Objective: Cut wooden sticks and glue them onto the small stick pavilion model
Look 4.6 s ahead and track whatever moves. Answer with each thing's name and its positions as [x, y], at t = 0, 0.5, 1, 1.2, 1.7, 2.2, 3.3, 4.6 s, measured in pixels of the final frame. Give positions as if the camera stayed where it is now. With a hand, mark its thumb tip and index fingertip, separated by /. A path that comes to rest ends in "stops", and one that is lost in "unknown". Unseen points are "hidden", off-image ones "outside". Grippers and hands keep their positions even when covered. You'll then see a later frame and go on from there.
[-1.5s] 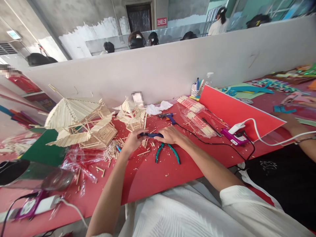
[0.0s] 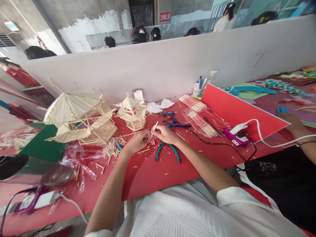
long wooden stick: [155, 128] [158, 125] [157, 125] [157, 125] [158, 125] [150, 131] stops
short wooden stick piece: hidden hidden hidden hidden [149, 143] [147, 131] stops
left hand: [147, 141]/[150, 140] [145, 146]/[150, 148] [147, 149]/[152, 150] [145, 150]/[152, 152] [147, 146]/[150, 148] [150, 131]/[147, 128] [152, 133]/[147, 127] [152, 133]/[146, 130]
right hand: [151, 132]/[151, 133] [155, 128]/[155, 129] [155, 128]/[154, 129] [155, 128]/[154, 129] [155, 127]/[155, 129] [152, 132]/[148, 130] [150, 134]/[146, 130] [150, 135]/[148, 132]

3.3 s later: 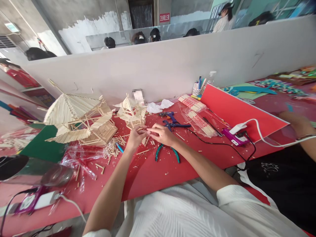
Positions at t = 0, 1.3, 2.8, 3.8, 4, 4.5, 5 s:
long wooden stick: [149, 132] [149, 132] [152, 130] [157, 125] [158, 125] [160, 124] [161, 125]
short wooden stick piece: [146, 132] [146, 132] [147, 133] [152, 134] stops
left hand: [152, 133]/[147, 128] [152, 133]/[146, 130] [149, 133]/[148, 132] [155, 136]/[152, 137] [154, 135]/[152, 136] stops
right hand: [150, 135]/[145, 130] [149, 135]/[148, 132] [157, 129]/[152, 125] [153, 128]/[153, 126] [151, 133]/[151, 130] [153, 130]/[154, 128] [154, 132]/[154, 130]

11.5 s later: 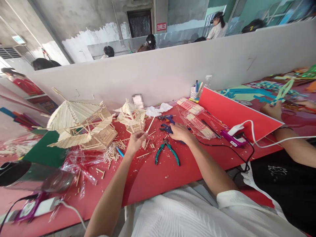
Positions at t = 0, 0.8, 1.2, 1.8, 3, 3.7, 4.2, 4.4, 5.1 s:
dark blue cutting pliers: [167, 129] [156, 131] [156, 132] [155, 131] [153, 132] stops
long wooden stick: [150, 125] [146, 121] [146, 121] [145, 120] [150, 126] stops
right hand: [170, 134]/[171, 127] [161, 133]/[156, 131] [157, 135]/[154, 132] [157, 134]/[154, 130] [153, 135]/[154, 137] [152, 135]/[155, 138] [152, 135]/[156, 139] stops

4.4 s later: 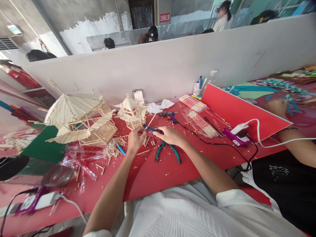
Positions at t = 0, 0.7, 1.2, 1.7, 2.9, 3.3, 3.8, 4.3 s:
dark blue cutting pliers: [154, 130] [153, 130] [153, 130] [161, 121] [161, 121] [160, 122] [160, 121] [157, 129]
long wooden stick: [151, 122] [151, 122] [151, 121] [158, 115] [157, 115] [157, 115] [158, 114] [152, 121]
left hand: [145, 131]/[146, 133] [146, 130]/[146, 134] [146, 130]/[146, 133] [146, 138]/[146, 141] [150, 139]/[151, 136] [151, 135]/[153, 132] [150, 134]/[153, 131] [148, 133]/[150, 123]
right hand: [153, 132]/[157, 137] [153, 132]/[158, 138] [153, 132]/[158, 135] [160, 123]/[164, 128] [160, 124]/[164, 128] [160, 124]/[164, 128] [160, 124]/[164, 127] [157, 132]/[161, 131]

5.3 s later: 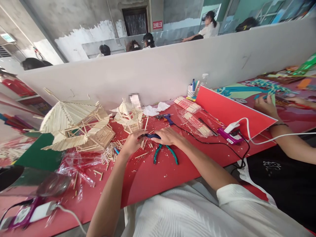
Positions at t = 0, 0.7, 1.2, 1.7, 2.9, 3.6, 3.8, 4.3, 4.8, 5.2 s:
dark blue cutting pliers: [151, 136] [150, 136] [158, 129] [168, 127] [176, 126] stops
long wooden stick: [147, 124] [147, 124] [148, 124] [151, 129] hidden hidden hidden hidden hidden hidden
left hand: [144, 137]/[150, 133] [145, 137]/[149, 133] [145, 135]/[148, 132] [147, 138]/[151, 136] [151, 136]/[153, 135] [153, 135]/[154, 133] [153, 136]/[153, 133] [152, 137]/[151, 133] [150, 136]/[150, 131] [149, 136]/[149, 131]
right hand: [152, 139]/[156, 136] [152, 138]/[156, 136] [159, 132]/[163, 128] [166, 130]/[168, 123] [159, 130]/[159, 129] [152, 133]/[150, 131] stops

